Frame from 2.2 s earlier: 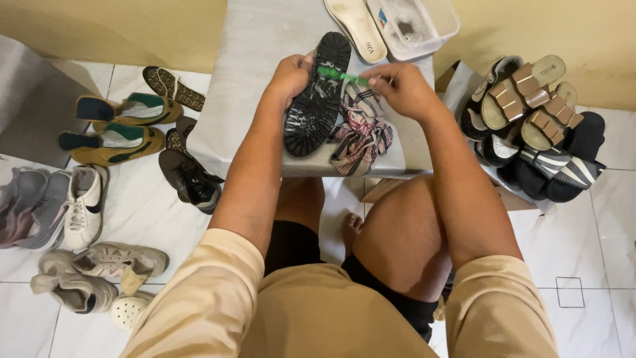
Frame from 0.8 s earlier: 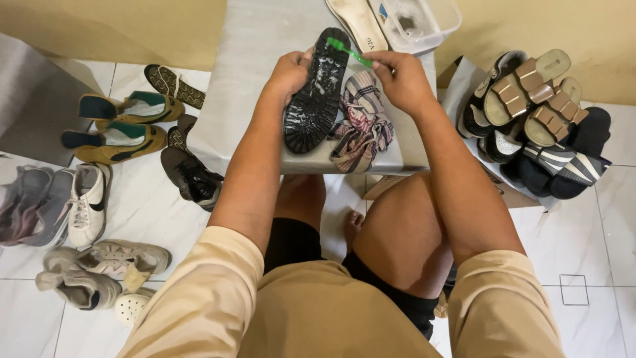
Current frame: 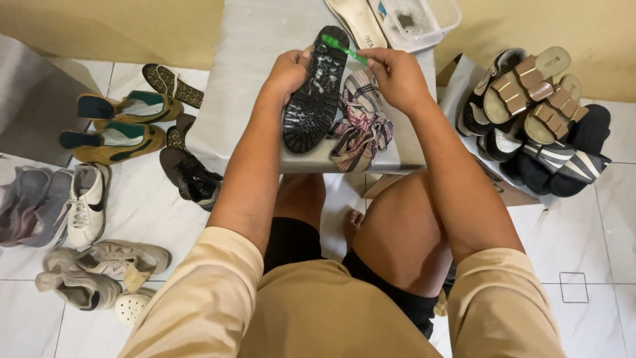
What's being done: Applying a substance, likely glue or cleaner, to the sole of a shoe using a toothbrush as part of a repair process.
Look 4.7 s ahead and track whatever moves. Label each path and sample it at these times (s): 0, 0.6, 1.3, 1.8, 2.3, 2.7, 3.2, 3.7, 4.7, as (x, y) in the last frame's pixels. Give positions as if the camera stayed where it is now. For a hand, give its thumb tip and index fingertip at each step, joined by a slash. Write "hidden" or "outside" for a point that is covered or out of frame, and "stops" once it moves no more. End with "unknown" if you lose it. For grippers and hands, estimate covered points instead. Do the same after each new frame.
green toothbrush: (351, 53) (349, 55) (355, 46) (352, 50) (356, 50) stops
right hand: (372, 67)/(359, 57) (373, 68)/(359, 57) (377, 64)/(363, 49) (376, 66)/(361, 56) (378, 63)/(367, 56) (378, 62)/(367, 54) (379, 63)/(371, 60) (384, 61)/(375, 53) (381, 66)/(371, 52)

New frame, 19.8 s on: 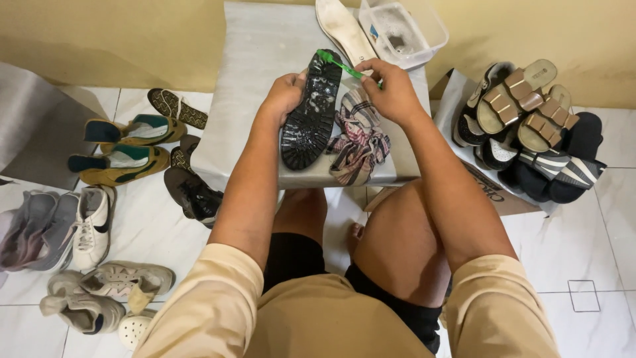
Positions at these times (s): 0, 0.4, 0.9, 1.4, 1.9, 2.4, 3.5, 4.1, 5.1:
green toothbrush: (346, 68) (342, 73) (346, 68) (341, 75) (380, 26) (401, 40) (357, 47) (325, 90) (338, 71)
right hand: (366, 83)/(357, 71) (364, 87)/(355, 78) (366, 83)/(358, 73) (363, 89)/(354, 80) (381, 55)/(379, 41) (420, 36)/(397, 32) (369, 74)/(363, 56) (350, 100)/(338, 92) (359, 83)/(350, 73)

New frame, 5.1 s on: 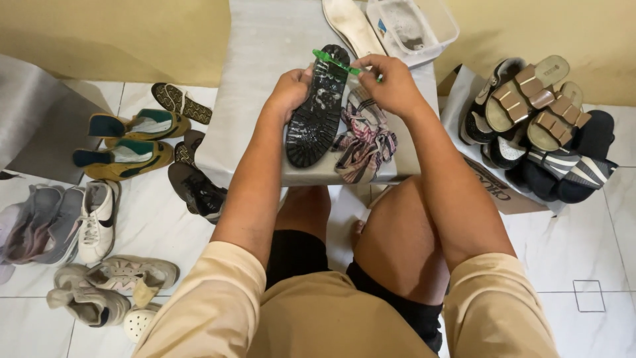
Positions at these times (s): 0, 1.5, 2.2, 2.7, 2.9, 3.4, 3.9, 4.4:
green toothbrush: (343, 66) (340, 69) (341, 67) (338, 75) (334, 77) (343, 68) stops
right hand: (364, 78)/(355, 68) (359, 83)/(347, 71) (361, 81)/(348, 68) (361, 89)/(346, 78) (359, 89)/(344, 80) (369, 85)/(351, 71) stops

